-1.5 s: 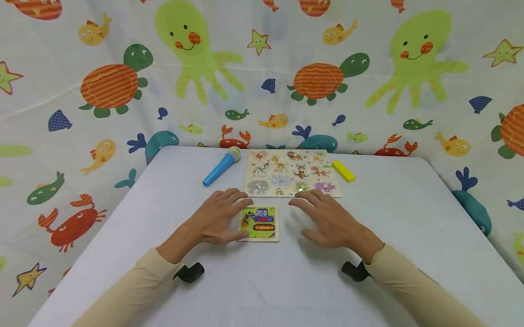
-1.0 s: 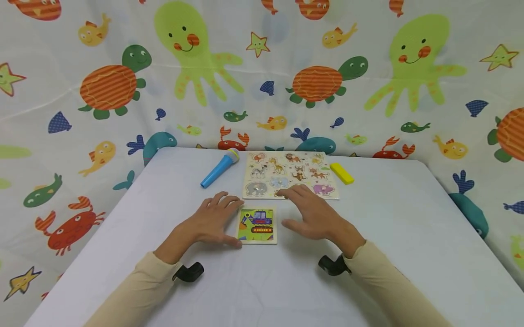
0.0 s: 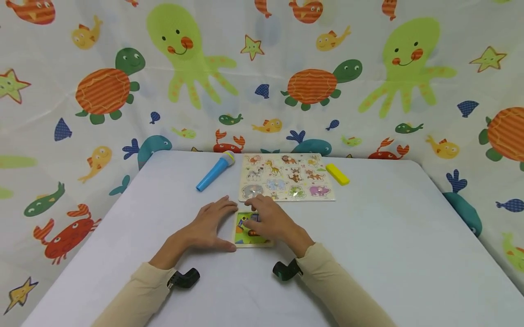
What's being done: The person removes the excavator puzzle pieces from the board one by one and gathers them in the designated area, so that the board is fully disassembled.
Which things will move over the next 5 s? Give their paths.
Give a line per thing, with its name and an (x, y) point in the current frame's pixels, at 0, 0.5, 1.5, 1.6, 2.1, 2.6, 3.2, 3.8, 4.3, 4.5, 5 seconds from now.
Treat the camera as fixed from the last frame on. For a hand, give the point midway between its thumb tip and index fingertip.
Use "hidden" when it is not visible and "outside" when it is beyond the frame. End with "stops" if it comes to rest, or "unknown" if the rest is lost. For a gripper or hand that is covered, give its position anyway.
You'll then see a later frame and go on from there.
green jigsaw corner piece with excavator arm: (243, 217) (243, 217) (243, 217) (243, 217) (242, 217) (243, 216) (244, 215) (251, 206) (266, 196) (272, 195) (278, 204)
right hand: (239, 215) (235, 219) (235, 219) (235, 219) (235, 219) (234, 216) (237, 212) (246, 202) (262, 193) (268, 192) (275, 201)

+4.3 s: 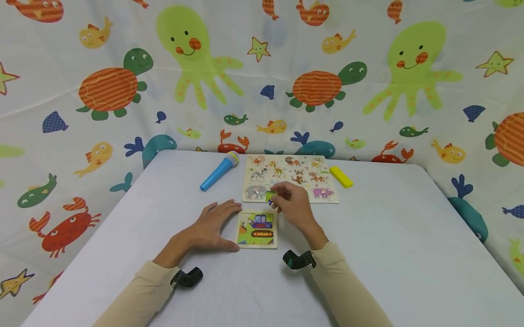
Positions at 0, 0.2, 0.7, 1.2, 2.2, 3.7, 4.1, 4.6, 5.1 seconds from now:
green jigsaw corner piece with excavator arm: (270, 197) (276, 196) (282, 205) (283, 209) (283, 209) hidden hidden (284, 209) (284, 209)
right hand: (266, 194) (272, 193) (279, 202) (279, 206) (279, 208) (264, 204) (253, 210) (243, 219) (243, 224)

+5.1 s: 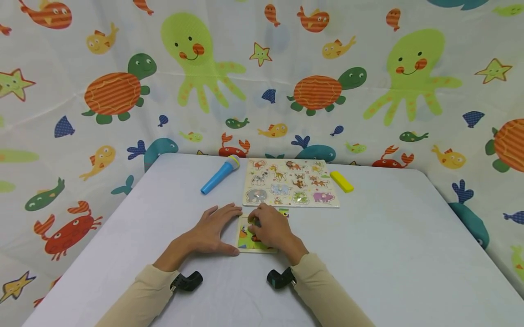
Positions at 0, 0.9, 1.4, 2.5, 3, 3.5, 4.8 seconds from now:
jigsaw piece with blue excavator cab: (257, 222) (258, 222) (258, 222) (259, 220) (266, 215) (276, 213) (295, 213)
right hand: (243, 226) (246, 223) (249, 224) (249, 226) (263, 214) (276, 212) (294, 210)

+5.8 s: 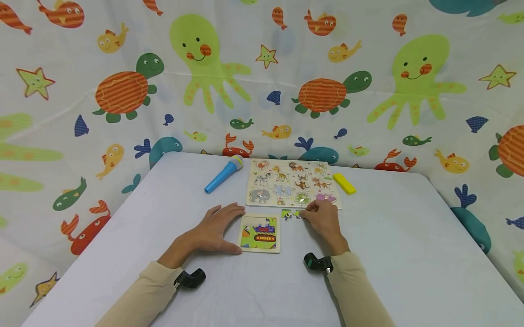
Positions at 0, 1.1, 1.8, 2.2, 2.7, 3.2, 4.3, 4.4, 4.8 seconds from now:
right hand: (300, 214) (287, 210) (268, 223) (261, 228) (260, 229) (260, 229) (261, 223) (260, 223) (264, 219)

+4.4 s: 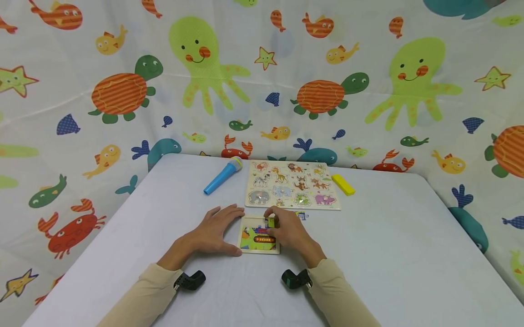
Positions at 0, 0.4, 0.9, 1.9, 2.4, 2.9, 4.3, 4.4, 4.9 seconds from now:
green jigsaw corner piece with blue edge: (272, 222) (275, 218) (288, 212) (315, 209) (313, 214) stops
right hand: (260, 225) (264, 220) (281, 213) (308, 209) (308, 213) (310, 213) (310, 212) (309, 211) (289, 209)

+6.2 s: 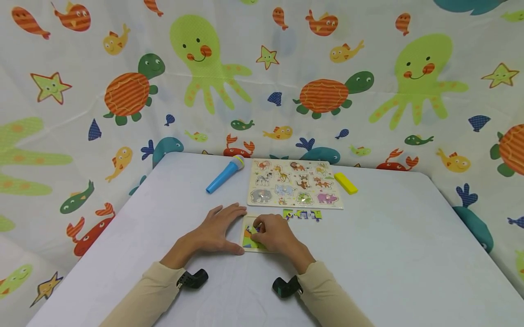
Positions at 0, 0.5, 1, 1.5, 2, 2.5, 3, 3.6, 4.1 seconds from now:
jigsaw piece with orange excavator bucket: (249, 233) (249, 233) (249, 232) (250, 231) (263, 225) (275, 222) (286, 222) (287, 226) (287, 227)
right hand: (247, 233) (248, 232) (249, 232) (249, 232) (260, 224) (275, 219) (286, 220) (287, 225) (288, 225)

